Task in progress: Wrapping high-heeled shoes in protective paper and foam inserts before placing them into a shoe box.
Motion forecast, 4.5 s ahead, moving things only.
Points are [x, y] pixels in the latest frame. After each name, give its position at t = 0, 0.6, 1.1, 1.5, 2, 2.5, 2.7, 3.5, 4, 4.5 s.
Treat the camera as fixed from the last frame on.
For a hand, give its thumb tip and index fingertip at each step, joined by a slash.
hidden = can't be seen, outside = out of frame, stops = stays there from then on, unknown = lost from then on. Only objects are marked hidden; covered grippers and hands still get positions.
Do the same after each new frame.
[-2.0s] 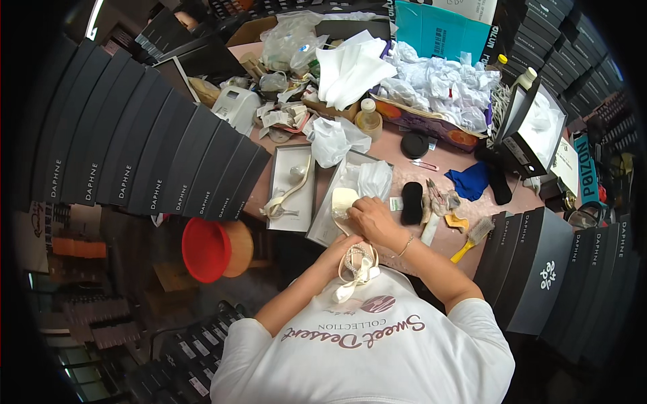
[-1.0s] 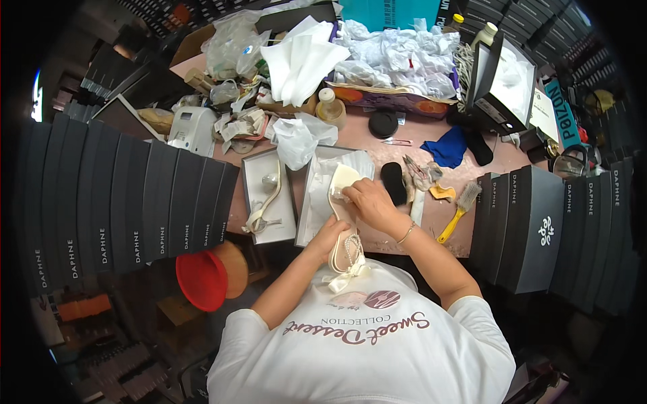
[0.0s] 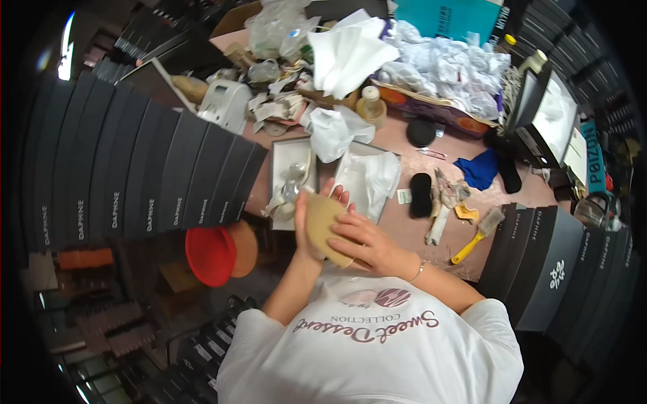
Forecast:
cream high-heeled sandal: [326, 227] [338, 191] [348, 187] [322, 180] stops
cream high-heeled sandal: [288, 189] [288, 189] [288, 189] [290, 188] [283, 187] [313, 229] [318, 234] [328, 223] [335, 230] [327, 201]
left hand: [303, 193]/[335, 185] [334, 189]/[352, 181] [372, 212]/[356, 196] [286, 190]/[282, 186] [295, 193]/[302, 193] [302, 208]/[305, 192] [327, 232]/[314, 199] [326, 214]/[355, 230] [330, 208]/[355, 225] [337, 221]/[343, 216]
right hand: [348, 258]/[340, 234] [414, 208]/[418, 195] [404, 220]/[406, 205] [393, 211]/[390, 206] [344, 220]/[341, 201] [355, 201]/[351, 210] [363, 199]/[355, 209] [356, 227]/[348, 191] [366, 216]/[356, 193] [357, 219]/[357, 185]

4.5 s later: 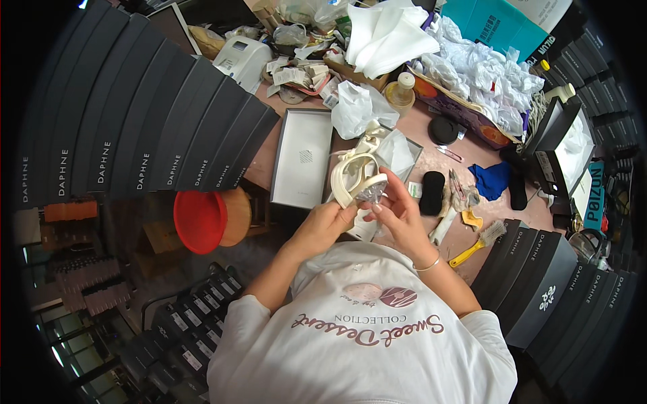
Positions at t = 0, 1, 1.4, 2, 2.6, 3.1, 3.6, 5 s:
cream high-heeled sandal: [368, 142] [368, 142] [360, 174] [362, 189] [365, 193] [370, 180] [378, 183] [358, 234]
cream high-heeled sandal: [357, 185] [325, 195] [309, 138] [299, 151] stops
left hand: [352, 206]/[356, 201] [315, 164]/[333, 173] [316, 157]/[313, 151] [351, 191]/[352, 178] [358, 209]/[358, 188] [353, 217]/[353, 195] [361, 220]/[361, 195] [363, 197]/[373, 200]
right hand: [376, 208]/[380, 172] [366, 219]/[366, 199] [361, 189]/[366, 172] [385, 175]/[385, 167] [383, 199]/[372, 188] [381, 213]/[374, 193] [385, 210]/[377, 193] [350, 246]/[345, 245]

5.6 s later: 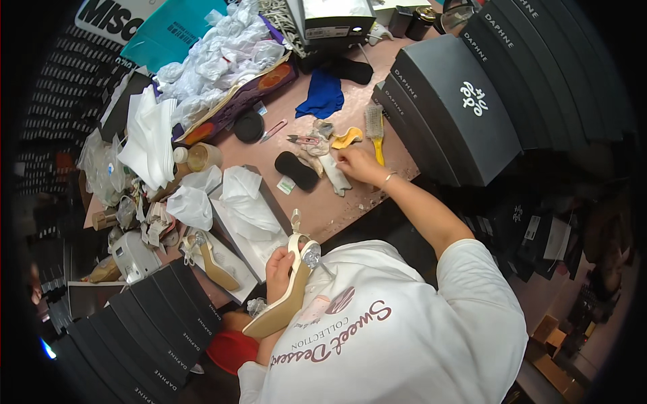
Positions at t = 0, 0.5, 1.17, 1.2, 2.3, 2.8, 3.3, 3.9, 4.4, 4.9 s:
cream high-heeled sandal: [288, 293] [290, 287] [297, 296] [296, 297] [296, 303] [293, 294] [291, 271] [300, 286] [286, 299] [283, 297]
white cleaning cloth: [336, 176] [323, 157] [316, 208] [315, 211] [337, 203] [306, 253] [357, 228] [333, 211] [178, 165] [184, 159]
left hand: [291, 253]/[298, 252] [300, 246]/[304, 250] [302, 253]/[306, 248] [301, 254]/[302, 246] [288, 257]/[288, 244] [292, 265]/[298, 257] [311, 245]/[318, 244] [316, 264]/[324, 257] [279, 270]/[296, 265] [289, 269]/[295, 256]
right hand: [340, 164]/[344, 158] [314, 155]/[313, 148] [320, 198]/[312, 195] [318, 203]/[311, 202] [367, 177]/[369, 182] [304, 250]/[301, 244] [348, 219]/[347, 214] [332, 206]/[325, 199] [188, 152]/[182, 150] [199, 158]/[186, 149]

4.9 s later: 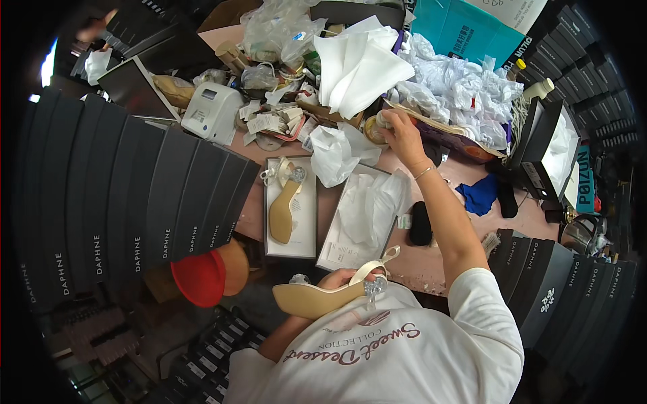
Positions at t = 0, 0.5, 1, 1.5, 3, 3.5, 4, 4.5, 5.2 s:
cream high-heeled sandal: [332, 295] [331, 303] [332, 302] [342, 306] [342, 305] [344, 306] [345, 312] [344, 305] [325, 274]
white cleaning cloth: [384, 121] [444, 136] [406, 156] [381, 286] [379, 295] [398, 285] [422, 276] [415, 298] [368, 293]
clear plastic bottle with white cap: [377, 128] [403, 124] [380, 126] stops
left hand: [364, 283]/[374, 277] [366, 291]/[378, 283] [353, 261]/[384, 277] [360, 265]/[392, 294] [359, 262]/[391, 288] [359, 263]/[390, 286] [374, 298]/[389, 287] [348, 299]/[375, 275] [321, 263]/[338, 248]
right hand: [384, 130]/[387, 113] [439, 132]/[452, 126] [400, 150]/[399, 139] [386, 301]/[380, 295] [380, 298]/[378, 291] [392, 284]/[392, 277] [418, 268]/[418, 265] [407, 293]/[403, 283] [369, 292]/[370, 280]

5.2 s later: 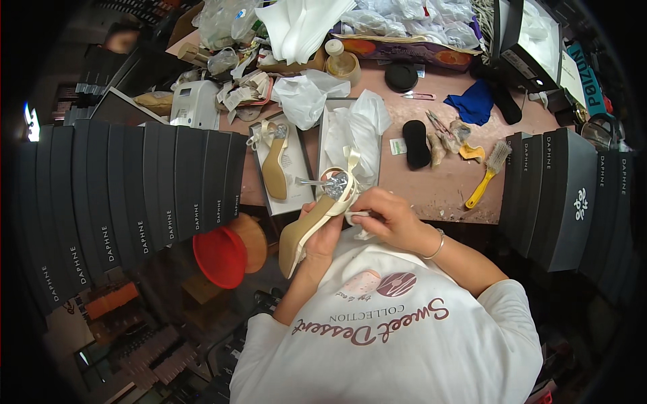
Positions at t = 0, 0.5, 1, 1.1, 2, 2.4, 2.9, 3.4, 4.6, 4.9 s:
cream high-heeled sandal: [317, 215] [324, 226] [325, 217] [323, 202] [350, 160] [364, 154] [333, 141] [320, 156] [349, 184] [355, 200]
white cleaning cloth: [358, 221] [393, 223] [387, 225] [383, 224] [440, 81] stops
small yellow cleaning pad: [472, 151] [472, 151] [472, 151] [472, 151] [470, 148] [424, 114] [321, 39] [351, 28] [331, 132] hidden
left hand: [311, 205]/[324, 186] [347, 194]/[370, 186] [341, 205]/[343, 190] [334, 207]/[340, 186] [356, 169]/[366, 177] [370, 159]/[384, 165] [343, 148]/[355, 151] [332, 171]/[345, 164] [363, 205]/[364, 202] [368, 215]/[368, 212]
right hand: [359, 220]/[356, 206] [385, 219]/[368, 190] [379, 217]/[374, 211] [373, 217]/[370, 213] [471, 156]/[471, 150] [428, 115]/[419, 105] [341, 50]/[332, 38] [362, 39]/[362, 20] [348, 160]/[347, 152] [345, 196]/[350, 189]

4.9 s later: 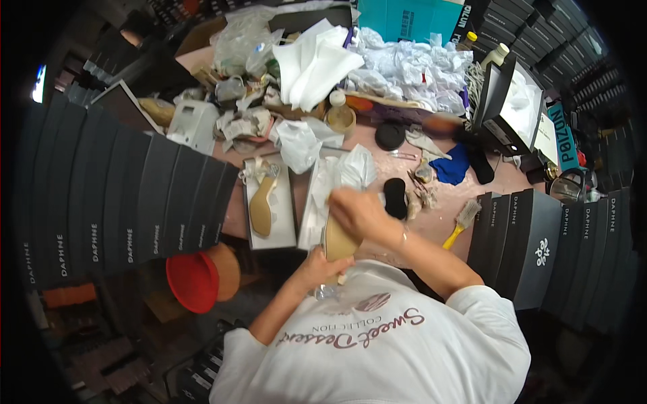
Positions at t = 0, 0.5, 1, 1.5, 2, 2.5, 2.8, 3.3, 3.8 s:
cream high-heeled sandal: [339, 244] [324, 243] [320, 238] [324, 245] [328, 242] [322, 208] [329, 204] stops
cream high-heeled sandal: [262, 200] [262, 200] [262, 200] [262, 200] [262, 200] [262, 200] [262, 201] [287, 227] [314, 257]
left hand: [349, 259]/[349, 256] [338, 257]/[340, 254] [333, 257]/[335, 247] [339, 261]/[339, 250] [339, 260]/[343, 251] [330, 226]/[331, 220] [264, 194]/[252, 189] [279, 208]/[291, 207] [291, 242]/[319, 239]
right hand: [332, 241]/[336, 235] [334, 241]/[339, 237] [333, 244]/[334, 236] [319, 231]/[323, 224] [343, 225]/[347, 218] [359, 178]/[364, 178] [371, 200]/[375, 200] [338, 213]/[341, 213] [331, 285]/[331, 279]

